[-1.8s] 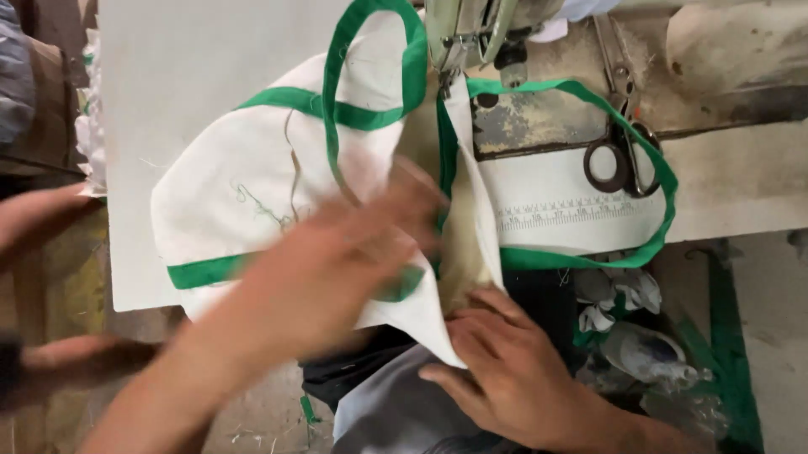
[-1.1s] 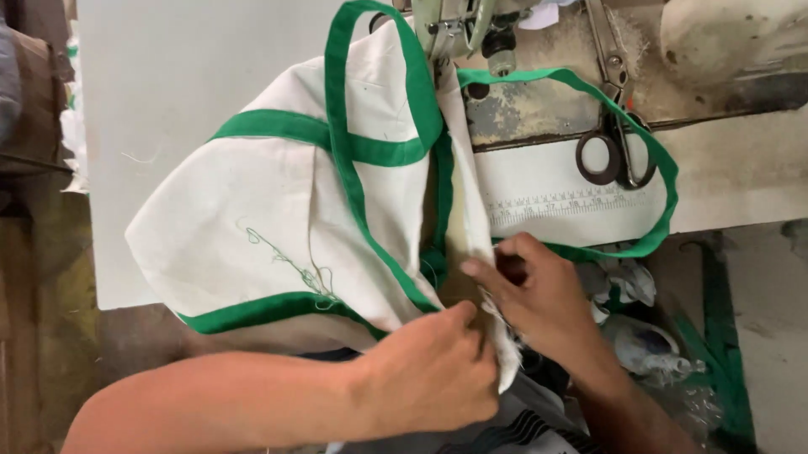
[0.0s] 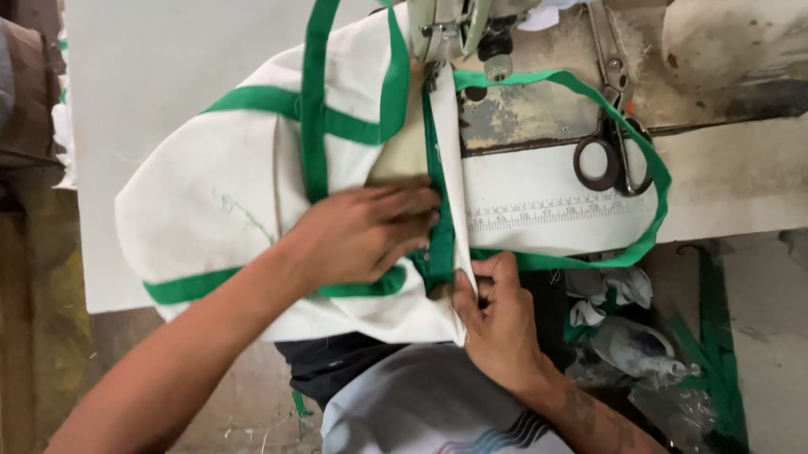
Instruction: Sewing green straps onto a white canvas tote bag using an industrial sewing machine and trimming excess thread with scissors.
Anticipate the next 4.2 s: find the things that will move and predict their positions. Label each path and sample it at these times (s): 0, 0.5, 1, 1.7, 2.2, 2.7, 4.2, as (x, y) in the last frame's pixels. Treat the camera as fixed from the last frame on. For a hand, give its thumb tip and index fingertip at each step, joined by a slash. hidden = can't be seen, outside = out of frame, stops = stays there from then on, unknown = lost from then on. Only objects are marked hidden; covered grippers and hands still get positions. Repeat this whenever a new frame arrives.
left hand: (424, 242)/(434, 223) (412, 256)/(435, 224) (413, 253)/(436, 218) (424, 215)/(446, 169) (418, 185)/(428, 144) (411, 203)/(441, 164) (425, 182)/(429, 125)
right hand: (457, 282)/(475, 280) (448, 298)/(460, 283) (459, 292)/(465, 290) (469, 174)/(466, 133) (438, 208)/(434, 133) (441, 212)/(432, 139) (442, 184)/(436, 119)

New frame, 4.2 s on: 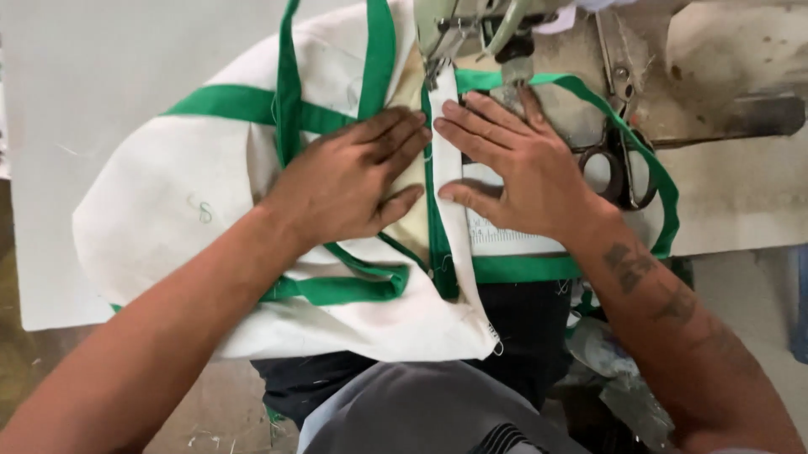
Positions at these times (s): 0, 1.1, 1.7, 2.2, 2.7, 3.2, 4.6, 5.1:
white canvas tote bag with green straps: (288, 189) (279, 190) (282, 197) (280, 191) (277, 172) (273, 152) (284, 231) (278, 195)
left hand: (424, 192)/(429, 128) (419, 216)/(428, 156) (422, 237)/(432, 166) (420, 233)/(435, 171) (417, 203)/(439, 145) (418, 91)/(404, 85) (394, 358)/(425, 341) (392, 271)/(386, 309)
right hand: (441, 193)/(438, 123) (441, 185)/(432, 123) (440, 211)/(438, 148) (438, 211)/(434, 154) (439, 180)/(437, 119) (436, 156)/(432, 93) (415, 418)/(403, 370) (474, 290)/(462, 250)

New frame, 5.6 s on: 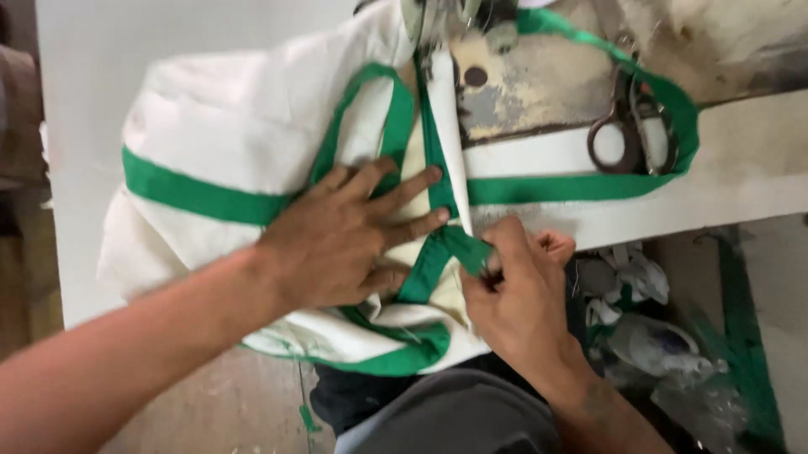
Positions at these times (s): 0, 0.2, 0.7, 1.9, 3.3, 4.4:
left hand: (407, 285)/(445, 216) (412, 289)/(447, 226) (357, 199)/(339, 230) (395, 229)/(431, 175) (407, 218)/(431, 165) (400, 233)/(431, 173)
right hand: (463, 268)/(487, 259) (461, 269)/(468, 253) (445, 250)/(447, 238) (465, 275)/(457, 219) (458, 243)/(436, 160) (449, 198)/(430, 132)

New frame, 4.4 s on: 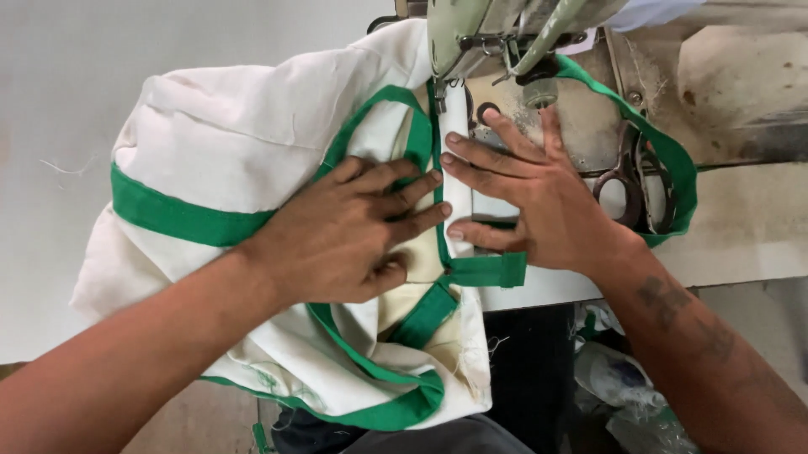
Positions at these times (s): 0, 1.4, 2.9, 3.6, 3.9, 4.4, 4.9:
white canvas tote bag with green straps: (290, 227) (293, 197) (305, 217) (291, 210) (293, 212) (299, 205) (295, 199)
left hand: (406, 268)/(445, 206) (427, 246)/(476, 233) (447, 313)/(459, 253) (415, 308)/(445, 248) (415, 311)/(440, 247) (429, 318)/(444, 250) (436, 300)/(411, 275)
right hand: (459, 233)/(447, 162) (469, 293)/(495, 306) (487, 328)/(505, 367) (451, 337)/(468, 350) (519, 214)/(519, 192) (457, 248)/(449, 202) (472, 274)/(492, 283)

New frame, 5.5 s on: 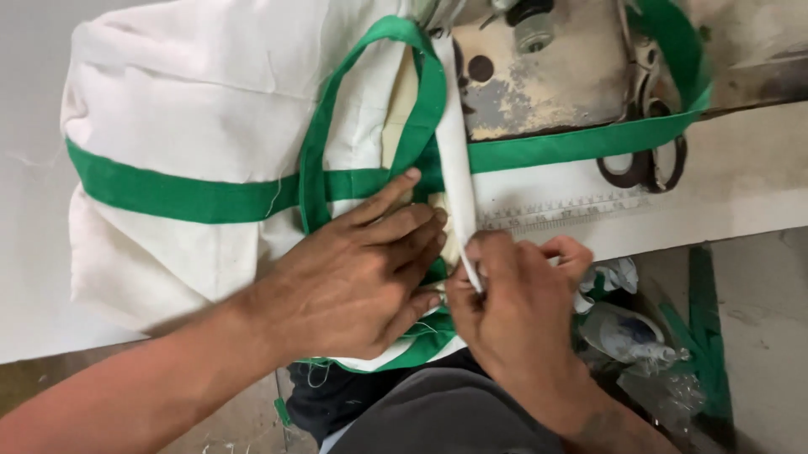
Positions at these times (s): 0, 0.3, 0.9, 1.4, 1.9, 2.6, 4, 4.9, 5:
white canvas tote bag with green straps: (278, 183) (278, 180) (279, 179) (274, 170) (277, 175) (272, 173) (274, 180) (267, 136) (279, 169)
left hand: (443, 303)/(440, 236) (435, 224)/(421, 191) (438, 262)/(445, 216) (431, 267)/(434, 221) (426, 254)/(447, 205) (407, 177)/(335, 175) (420, 233)/(440, 162) (405, 316)/(399, 304) (444, 337)/(436, 331)
right hand: (470, 267)/(470, 267) (471, 264)/(482, 265) (462, 275)/(468, 253) (455, 272)/(456, 242) (466, 216)/(471, 137) (442, 230)/(438, 160) (446, 231)/(440, 151) (446, 172)/(434, 95) (449, 177)/(450, 113)

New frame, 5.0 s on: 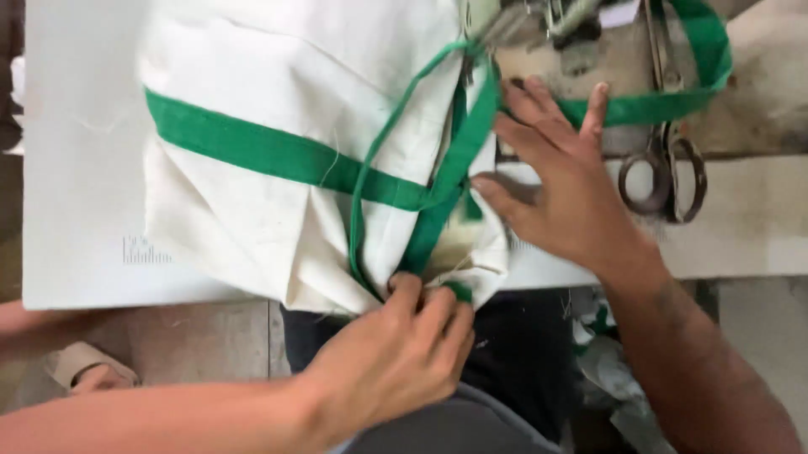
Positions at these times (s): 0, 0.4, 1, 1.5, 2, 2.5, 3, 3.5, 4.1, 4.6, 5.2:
white canvas tote bag with green straps: (322, 154) (319, 145) (302, 135) (319, 145) (310, 140) (304, 148) (303, 156) (305, 144) (307, 136) (312, 133) (303, 145)
left hand: (457, 330)/(448, 325) (347, 299)/(259, 215) (444, 293)/(362, 276) (430, 205)/(444, 207) (414, 218)/(425, 227) (451, 227)/(458, 197) (460, 222)/(466, 193) (435, 218)/(463, 196) (462, 225)/(480, 150) (458, 223)/(431, 200) (475, 219)/(471, 139)
right hand: (476, 182)/(485, 122) (483, 303)/(460, 283) (459, 305)/(445, 287) (463, 313)/(468, 261) (427, 355)/(454, 258) (498, 242)/(510, 270) (490, 234)/(516, 283) (483, 255)/(481, 246) (465, 275)/(467, 241) (475, 211)/(479, 133) (475, 193)/(478, 130)

